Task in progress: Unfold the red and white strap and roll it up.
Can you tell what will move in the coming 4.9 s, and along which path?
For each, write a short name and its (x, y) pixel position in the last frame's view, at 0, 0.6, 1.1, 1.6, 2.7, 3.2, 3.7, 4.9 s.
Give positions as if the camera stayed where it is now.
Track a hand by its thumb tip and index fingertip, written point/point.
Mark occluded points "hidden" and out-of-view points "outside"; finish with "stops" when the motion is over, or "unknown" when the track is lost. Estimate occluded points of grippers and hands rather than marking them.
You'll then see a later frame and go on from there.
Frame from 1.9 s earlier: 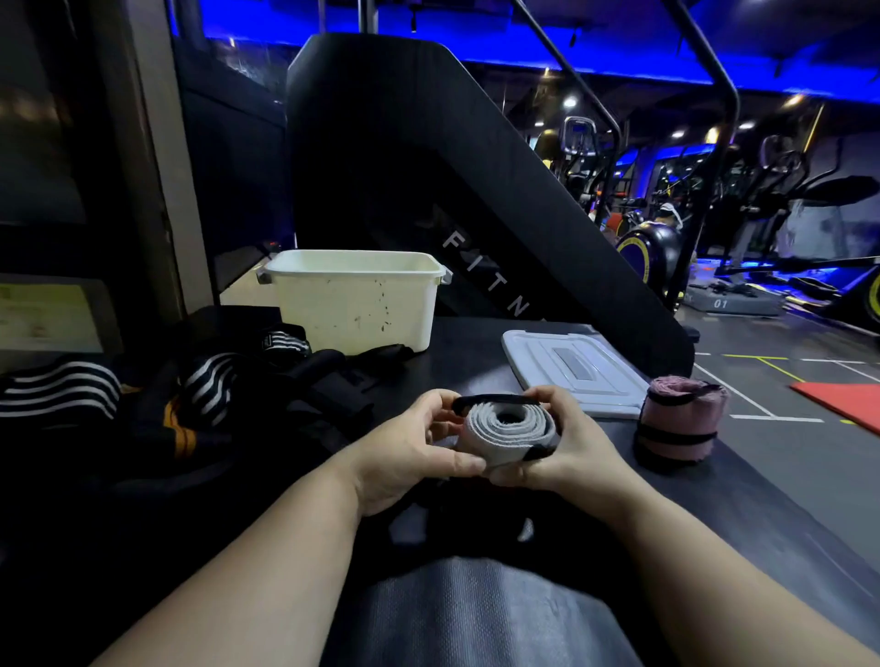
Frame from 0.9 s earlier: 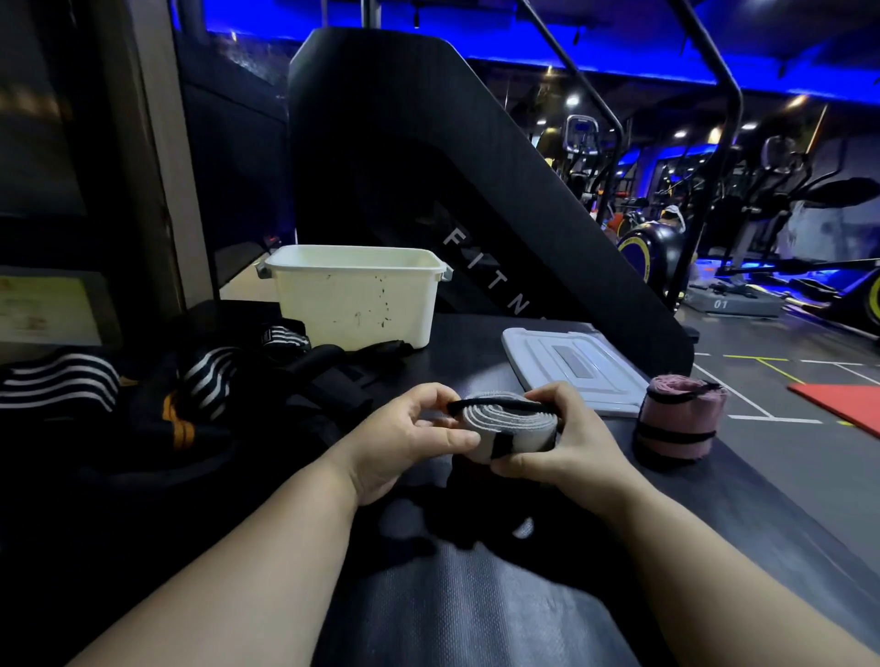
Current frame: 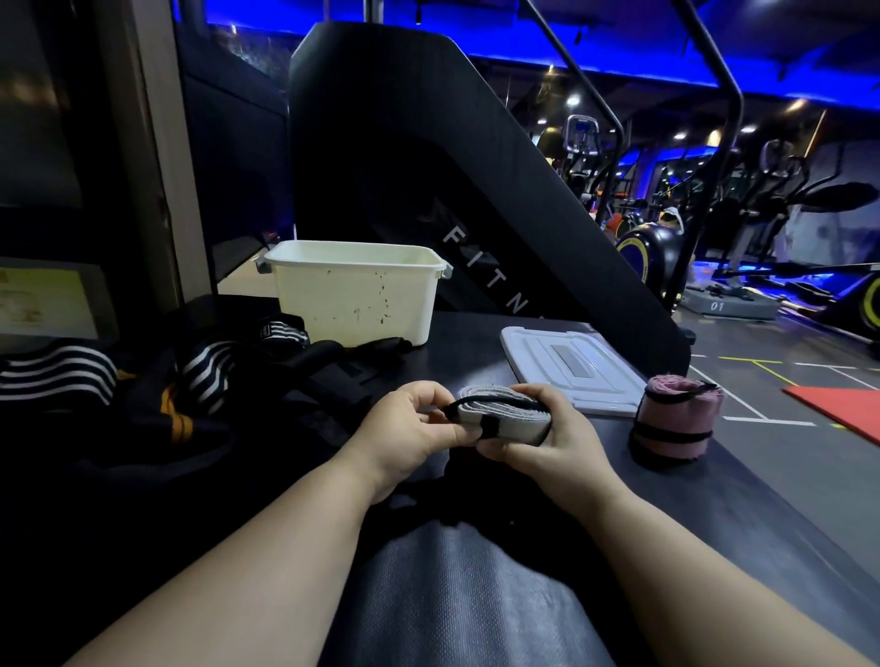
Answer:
left hand: (486, 436)/(463, 419) (470, 412)/(463, 407) (471, 412)/(466, 400) (475, 422)/(466, 406) (470, 425)/(465, 417) (475, 429)/(473, 409) (481, 424)/(470, 407) (488, 419)/(458, 416)
right hand: (478, 454)/(503, 393) (485, 443)/(504, 386) (488, 424)/(507, 383) (504, 430)/(506, 385) (495, 477)/(495, 396) (489, 464)/(495, 394) (504, 445)/(493, 394) (497, 422)/(496, 386)

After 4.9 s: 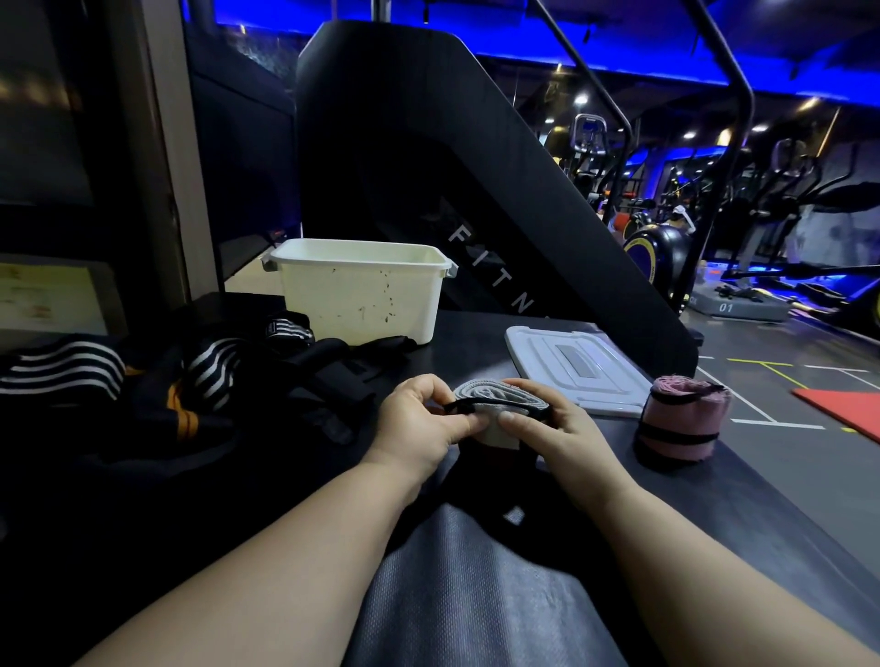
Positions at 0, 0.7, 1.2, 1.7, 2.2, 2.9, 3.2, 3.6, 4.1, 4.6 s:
red and white strap: (498, 411) (504, 409) (502, 406) (502, 408) (498, 408) (501, 406) (495, 412) (509, 422) (505, 425) (505, 428)
left hand: (492, 419)/(461, 415) (494, 409)/(480, 404) (489, 414)/(471, 409) (485, 424)/(472, 410) (487, 427)/(468, 409) (501, 440)/(489, 438) (480, 409)/(468, 408) (492, 424)/(488, 388) (481, 424)/(485, 391) (481, 453)/(483, 396)
right hand: (500, 421)/(500, 385) (498, 420)/(505, 388) (500, 417)/(507, 387) (514, 444)/(506, 385) (514, 441)/(502, 382) (500, 441)/(512, 402) (511, 448)/(516, 407) (498, 466)/(518, 398) (513, 475)/(504, 404) (510, 488)/(506, 400)

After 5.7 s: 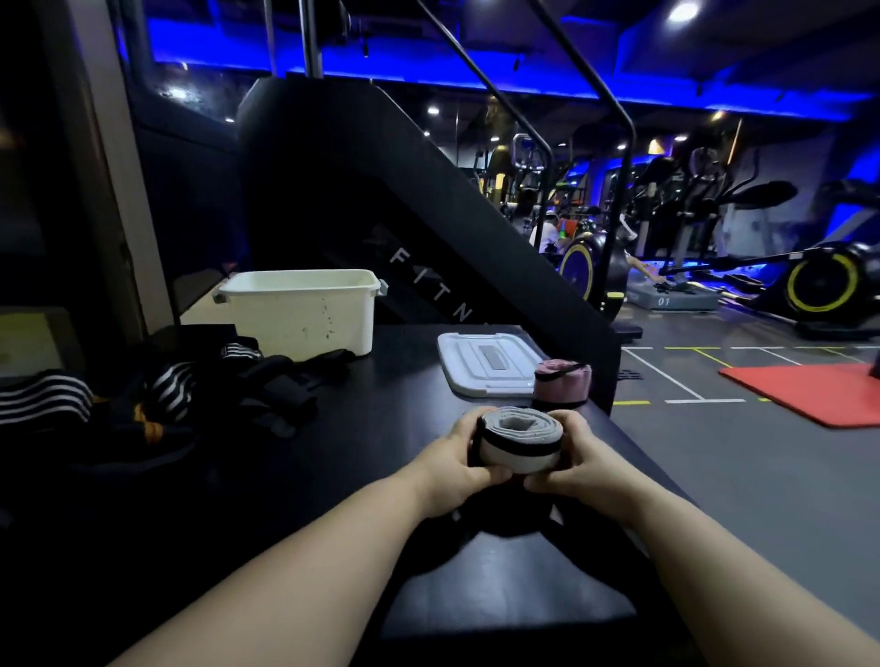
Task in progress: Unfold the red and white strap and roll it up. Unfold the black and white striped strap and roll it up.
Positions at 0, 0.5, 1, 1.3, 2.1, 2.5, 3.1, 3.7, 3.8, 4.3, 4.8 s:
red and white strap: (520, 441) (581, 420) (589, 411) (590, 412) (583, 419) stops
black and white striped strap: (45, 402) (45, 402) (45, 402) (45, 402) (45, 402) (45, 402) (60, 398) (101, 386) (123, 377) (198, 363) (225, 370)
left hand: (512, 475)/(502, 410) (571, 449)/(566, 400) (588, 435)/(571, 388) (582, 436)/(557, 403) (300, 465)/(298, 457) (141, 439)/(143, 435) (63, 404)/(22, 381) (58, 393)/(55, 396) (79, 372)/(77, 378) (156, 368)/(173, 363) (130, 374)/(119, 373)
right hand: (529, 492)/(534, 428) (585, 463)/(590, 413) (596, 449)/(608, 408) (598, 444)/(619, 425) (353, 445)/(374, 458) (207, 440)/(225, 441) (108, 410)/(118, 382) (108, 391)/(125, 368) (115, 383)/(130, 364) (186, 365)/(186, 374) (246, 365)/(232, 362)

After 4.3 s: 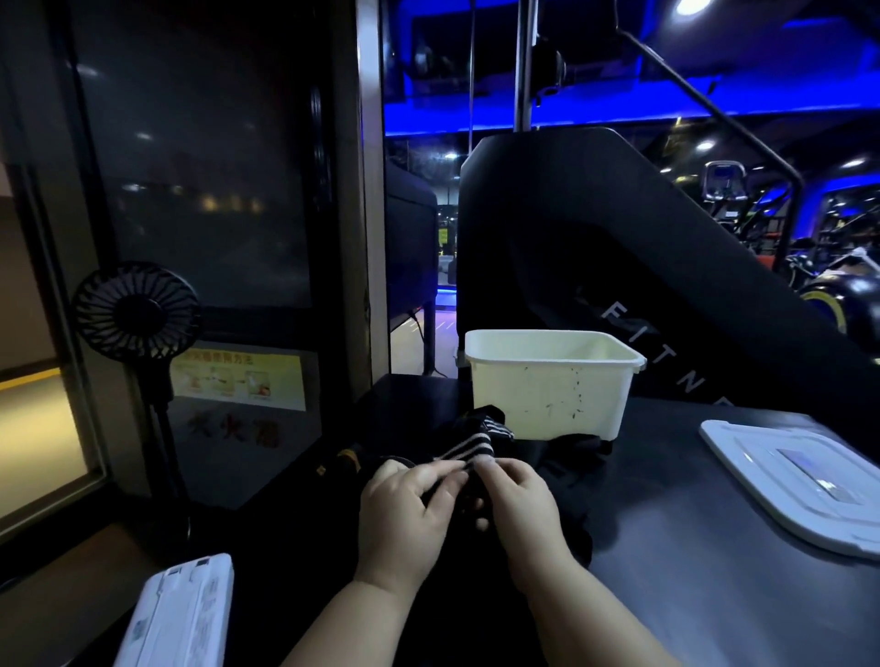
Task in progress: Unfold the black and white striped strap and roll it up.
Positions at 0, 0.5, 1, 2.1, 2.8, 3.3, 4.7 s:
black and white striped strap: (467, 448) (485, 456) (521, 436) (572, 586) (663, 623) (642, 605) (701, 647)
left hand: (461, 470)/(464, 457) (417, 461)/(395, 450) (464, 429)/(438, 415) (539, 556)/(522, 494) (600, 552)/(597, 497) (558, 524)/(548, 490) outside/(663, 562)
right hand: (471, 458)/(466, 467) (528, 463)/(513, 458) (515, 446)/(541, 421) (615, 624)/(620, 592) outside/(711, 611) outside/(679, 578) (712, 631)/(720, 609)

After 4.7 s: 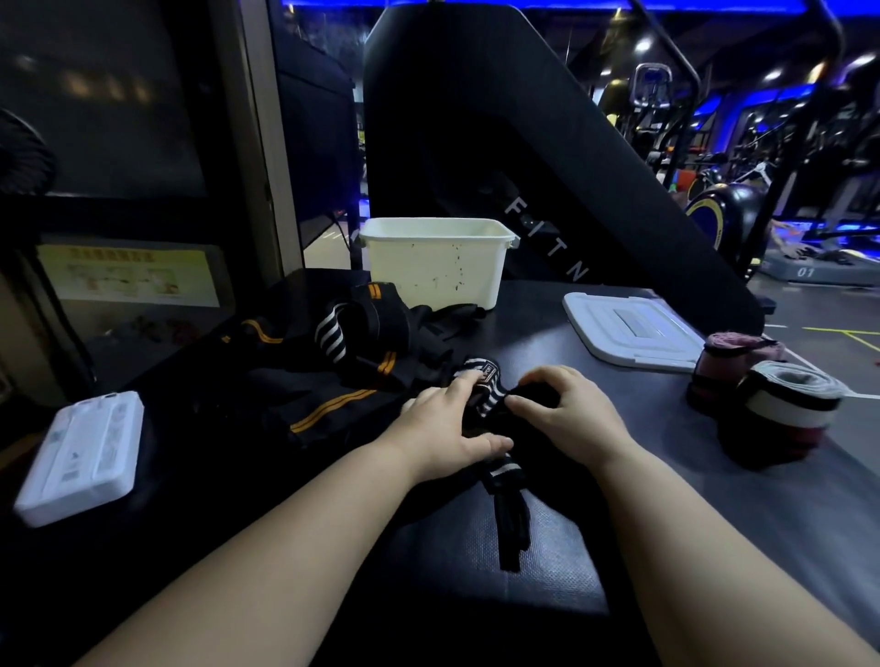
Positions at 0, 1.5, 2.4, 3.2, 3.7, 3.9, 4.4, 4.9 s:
black and white striped strap: (491, 406) (618, 482) (601, 525) (485, 476) (472, 475) (474, 476) (471, 481) (472, 484)
left hand: (510, 436)/(480, 363) (636, 507)/(605, 449) (570, 535)/(586, 475) (635, 531)/(636, 496) (634, 532)/(633, 498) (633, 532)/(632, 497) (626, 523)/(623, 490) (628, 521)/(621, 485)
right hand: (504, 400)/(515, 389) (679, 472)/(684, 409) (670, 504)/(686, 474) (667, 516)/(674, 508) (688, 518)/(702, 523) (682, 531)/(707, 515) (735, 482)/(732, 489) (792, 540)/(743, 464)

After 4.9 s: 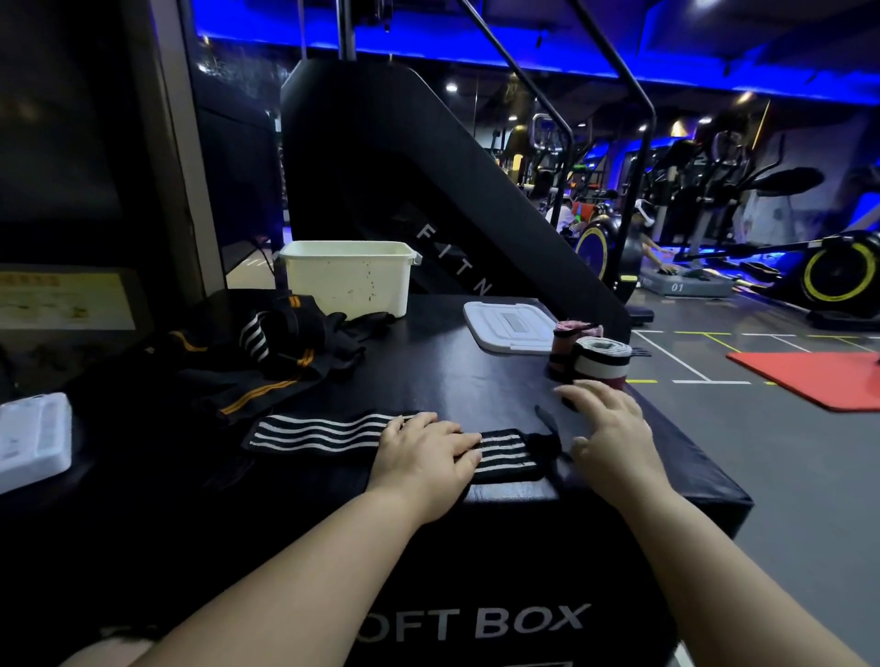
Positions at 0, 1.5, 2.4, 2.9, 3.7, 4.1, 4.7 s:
black and white striped strap: (371, 435) (320, 453) (396, 442) (373, 441) (340, 442) stops
black strap with orange stripes: (301, 330) (301, 330) (301, 330) (301, 330) (301, 330) (301, 330) (289, 309)
left hand: (479, 442)/(480, 424) (421, 437)/(427, 425) (385, 443)/(381, 410) (338, 441)/(316, 412) (295, 405)/(263, 384) (290, 358)/(261, 351) (255, 312)/(247, 313)
right hand: (583, 443)/(556, 399) (465, 441)/(443, 408) (419, 453)/(417, 422) (413, 441)/(423, 424) (395, 433)/(398, 400) (344, 376)/(346, 362) (293, 338)/(292, 316)

